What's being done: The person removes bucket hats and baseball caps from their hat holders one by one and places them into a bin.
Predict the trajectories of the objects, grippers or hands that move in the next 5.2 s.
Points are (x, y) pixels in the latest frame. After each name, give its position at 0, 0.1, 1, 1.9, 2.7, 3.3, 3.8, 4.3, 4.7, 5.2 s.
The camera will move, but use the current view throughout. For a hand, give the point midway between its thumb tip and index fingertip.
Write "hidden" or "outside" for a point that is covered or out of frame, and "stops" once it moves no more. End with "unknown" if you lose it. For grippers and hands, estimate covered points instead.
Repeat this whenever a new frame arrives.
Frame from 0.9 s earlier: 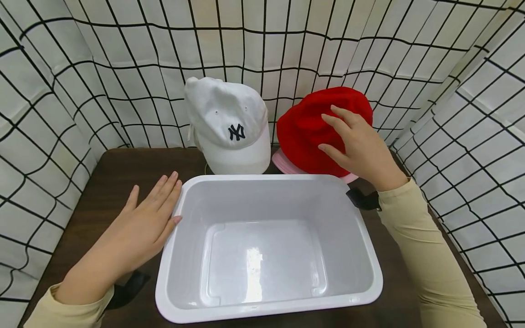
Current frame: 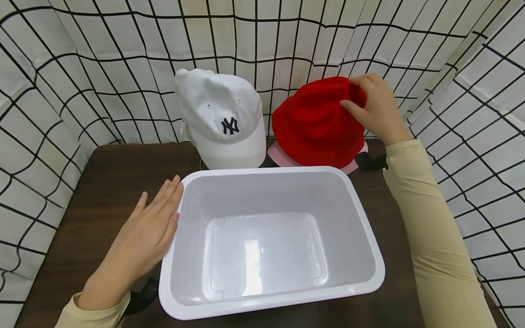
red bucket hat: (319, 122) (319, 122) (317, 122) (320, 124) (322, 125) (319, 127) (311, 130) (282, 165) (281, 173) (276, 183)
right hand: (335, 92) (333, 90) (332, 89) (329, 91) (331, 100) (323, 113) (309, 140) (289, 182) (269, 215) (262, 238)

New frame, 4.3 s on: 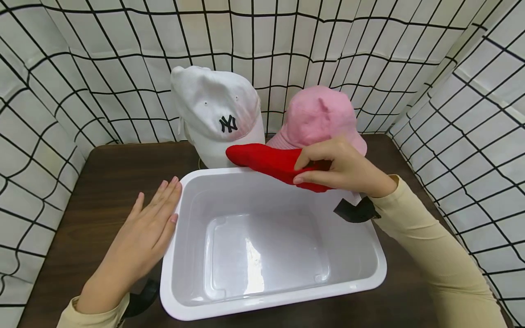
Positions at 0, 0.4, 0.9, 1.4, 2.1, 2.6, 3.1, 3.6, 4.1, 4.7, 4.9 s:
red bucket hat: (281, 164) (280, 172) (276, 182) (268, 194) (259, 234) (260, 239) (267, 229) stops
right hand: (289, 181) (269, 214) (262, 237) (259, 253) (262, 263) (261, 251) (262, 217) (286, 170) (303, 144) (317, 123) (320, 118)

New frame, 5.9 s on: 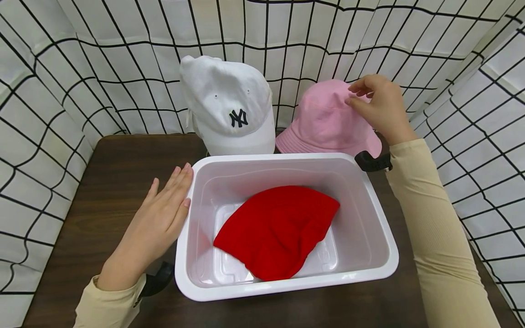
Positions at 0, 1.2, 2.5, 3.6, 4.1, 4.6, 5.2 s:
pink bucket hat: (328, 120) (328, 120) (327, 119) (331, 110) (337, 105) (339, 104) (344, 109)
right hand: (339, 96) (332, 93) (333, 87) (352, 68) (360, 57) (359, 52) (348, 74)

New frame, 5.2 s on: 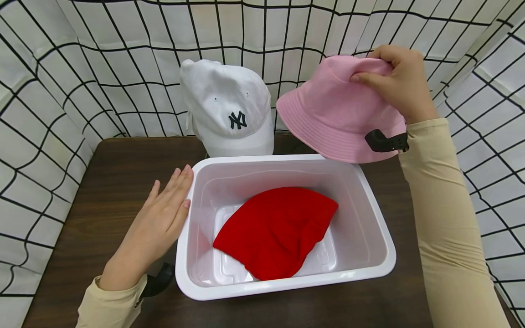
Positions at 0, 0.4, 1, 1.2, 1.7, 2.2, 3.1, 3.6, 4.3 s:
pink bucket hat: (340, 109) (336, 111) (324, 130) (322, 133) (321, 140) (305, 162) (275, 195) (272, 204) (275, 217)
right hand: (344, 76) (347, 78) (326, 131) (317, 149) (296, 191) (282, 222) (266, 257) (266, 265) (263, 267)

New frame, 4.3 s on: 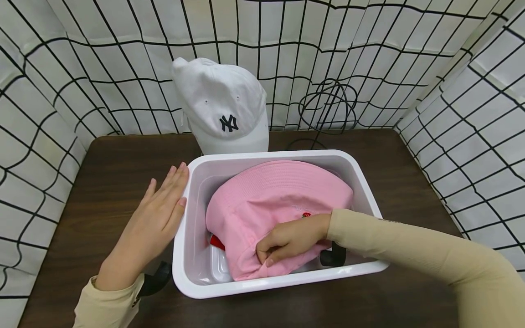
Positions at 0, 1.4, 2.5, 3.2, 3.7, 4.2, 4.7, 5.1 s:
pink bucket hat: (272, 214) (262, 233) stops
right hand: (260, 265) (250, 224) (247, 141) (241, 87) (232, 81) (228, 83) (230, 81) (231, 80)

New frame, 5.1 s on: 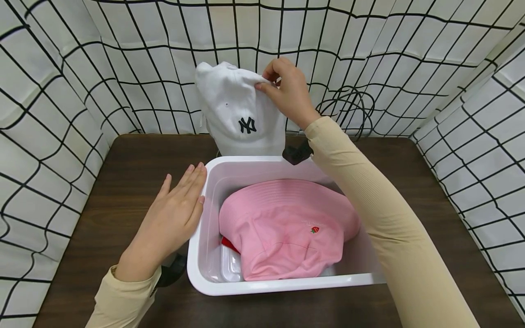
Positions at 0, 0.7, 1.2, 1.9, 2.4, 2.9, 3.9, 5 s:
white NY baseball cap: (243, 108) (244, 105) (246, 100) (247, 94) (249, 89) (265, 93) (293, 186) (303, 228)
right hand: (251, 84) (253, 77) (256, 69) (258, 56) (264, 47) (282, 45) (315, 131) (295, 174)

